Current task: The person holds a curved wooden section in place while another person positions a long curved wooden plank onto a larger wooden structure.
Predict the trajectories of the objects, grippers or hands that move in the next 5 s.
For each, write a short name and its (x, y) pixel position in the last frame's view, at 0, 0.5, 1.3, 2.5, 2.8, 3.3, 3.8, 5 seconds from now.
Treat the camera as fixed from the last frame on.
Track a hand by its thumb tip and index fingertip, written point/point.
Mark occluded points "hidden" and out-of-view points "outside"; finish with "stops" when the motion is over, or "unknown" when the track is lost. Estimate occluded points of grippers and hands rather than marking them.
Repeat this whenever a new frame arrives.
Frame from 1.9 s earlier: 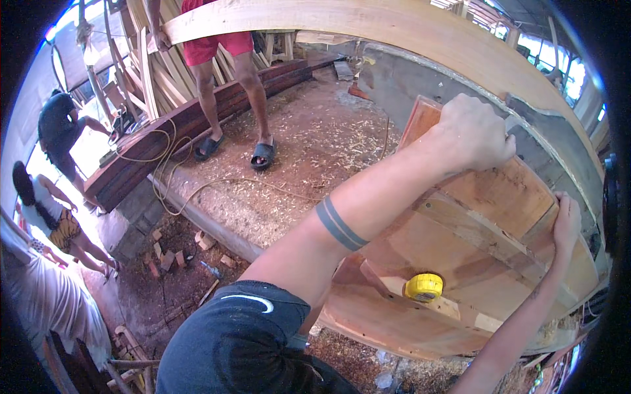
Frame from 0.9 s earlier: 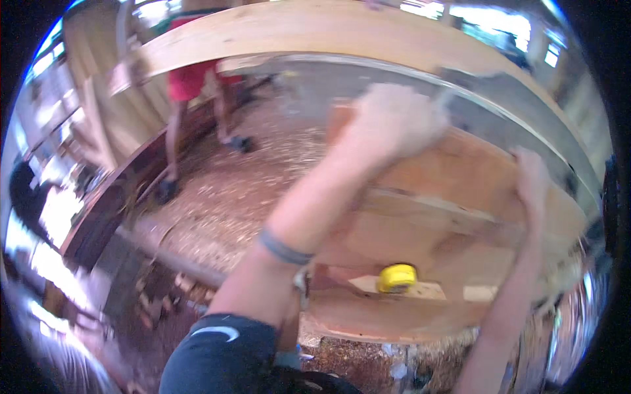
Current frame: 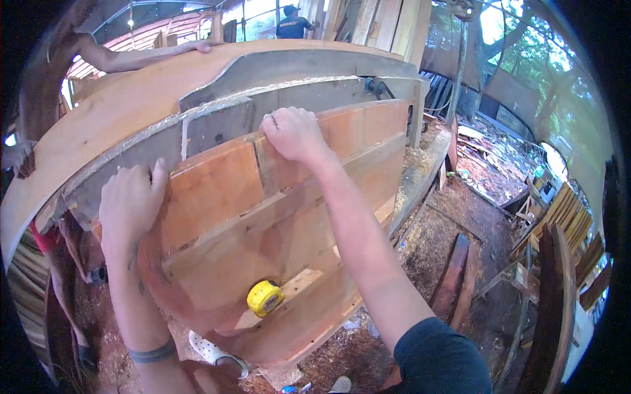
curved wooden panel with battens: (286, 227) (285, 222) (287, 223) (284, 224) (283, 223) (275, 225) (273, 228) (272, 229)

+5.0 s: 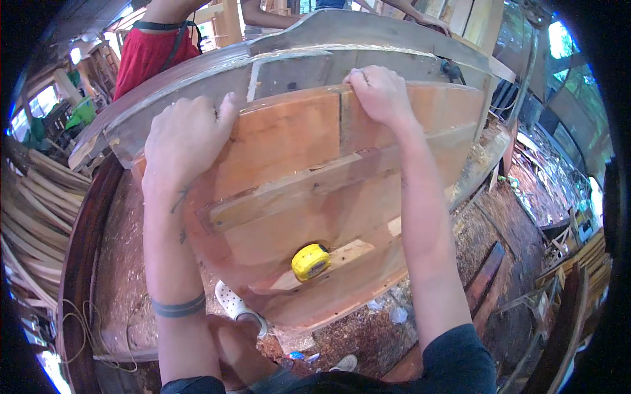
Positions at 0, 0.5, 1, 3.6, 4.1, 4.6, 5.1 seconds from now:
curved wooden panel with battens: (337, 192) (338, 191) (342, 190) (393, 212) (347, 187) (346, 183) (347, 191)
right hand: (354, 70)/(357, 83) (353, 71)/(353, 83) (349, 71)/(350, 85) (318, 153)/(309, 145) (319, 63)/(315, 63) (324, 67)/(322, 66) (340, 77)/(341, 88)

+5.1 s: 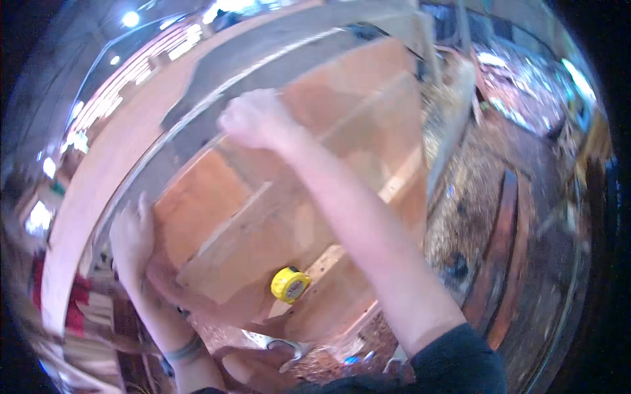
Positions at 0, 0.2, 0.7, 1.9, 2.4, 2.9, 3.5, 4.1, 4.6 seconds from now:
curved wooden panel with battens: (291, 212) (265, 230) (272, 236) (258, 241) (257, 242) (256, 240) (256, 238) (263, 227) (265, 222)
left hand: (145, 194)/(141, 215) (154, 191)/(153, 215) (156, 185)/(163, 195) (153, 187)/(155, 214) (153, 188)/(156, 212) (150, 188)/(156, 212) (152, 188)/(155, 216) (150, 191)/(152, 214) (149, 190)/(149, 215)
right hand: (229, 118)/(242, 123) (246, 118)/(252, 118) (275, 84)/(278, 87) (250, 96)/(258, 100) (250, 95)/(257, 98) (249, 93)/(260, 97) (245, 100)/(255, 104) (239, 103)/(254, 107) (237, 105)/(254, 111)

